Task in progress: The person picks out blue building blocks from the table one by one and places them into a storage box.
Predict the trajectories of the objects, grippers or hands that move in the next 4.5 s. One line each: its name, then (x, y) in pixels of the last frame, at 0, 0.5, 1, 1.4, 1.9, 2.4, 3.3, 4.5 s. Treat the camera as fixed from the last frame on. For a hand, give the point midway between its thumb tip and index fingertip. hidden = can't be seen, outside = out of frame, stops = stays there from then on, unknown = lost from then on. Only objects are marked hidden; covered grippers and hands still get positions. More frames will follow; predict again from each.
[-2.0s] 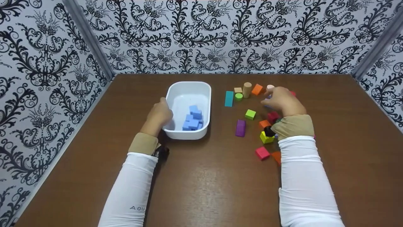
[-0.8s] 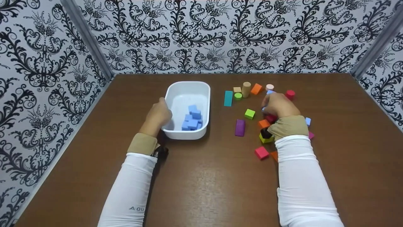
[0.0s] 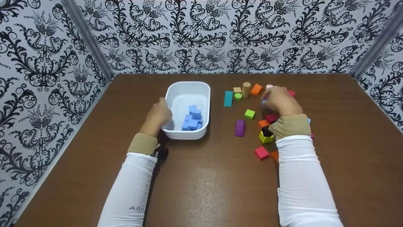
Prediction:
light blue block: (264, 102) (258, 97) (244, 97) (229, 100) (214, 105) (200, 112) (196, 116) (196, 117)
right hand: (265, 105) (257, 100) (243, 101) (229, 105) (212, 110) (197, 117) (194, 119) (203, 110)

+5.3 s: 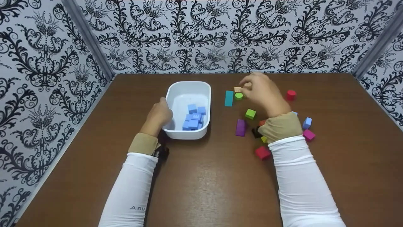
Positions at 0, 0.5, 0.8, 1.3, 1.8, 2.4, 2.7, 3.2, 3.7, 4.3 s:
light blue block: (271, 94) (271, 94) (271, 94) (270, 96) (270, 99) (271, 103) (271, 106) (271, 96) (254, 99) (230, 106)
right hand: (242, 89) (264, 92) (271, 100) (266, 101) (265, 104) (270, 109) (271, 110) (268, 104) (251, 102) (228, 110)

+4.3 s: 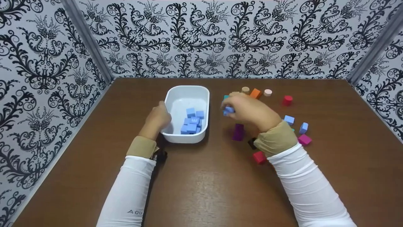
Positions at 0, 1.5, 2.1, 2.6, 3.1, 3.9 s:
light blue block: (229, 110) (182, 125) (187, 125) stops
right hand: (226, 114) (178, 128) (184, 129) (189, 121) (195, 115) (237, 104)

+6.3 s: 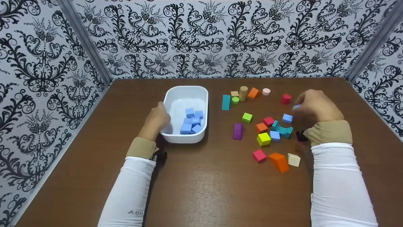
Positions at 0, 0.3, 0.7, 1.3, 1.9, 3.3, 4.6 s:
light blue block: (297, 108) (281, 100) (254, 100) (215, 102) (186, 113) (189, 118) (188, 120)
right hand: (297, 116) (278, 103) (253, 102) (211, 103) (182, 115) (185, 120) (196, 108)

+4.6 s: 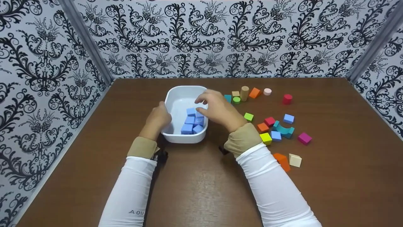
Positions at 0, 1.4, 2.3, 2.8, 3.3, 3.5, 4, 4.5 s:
light blue block: (288, 119) (288, 119) (288, 118) (287, 118) (287, 117) (287, 114) (282, 108) (261, 106)
right hand: (197, 108) (265, 104) (286, 121) (287, 123) (287, 124) (288, 121) (283, 114) (260, 108)

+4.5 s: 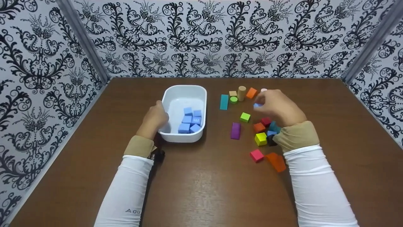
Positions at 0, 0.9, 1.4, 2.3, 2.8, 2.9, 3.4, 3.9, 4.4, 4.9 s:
light blue block: (258, 106) (194, 105) (191, 110) hidden hidden hidden hidden (198, 114) stops
right hand: (256, 108) (191, 108) (190, 110) (192, 115) (193, 115) (193, 115) (189, 113) (196, 102) (217, 101) (240, 109)

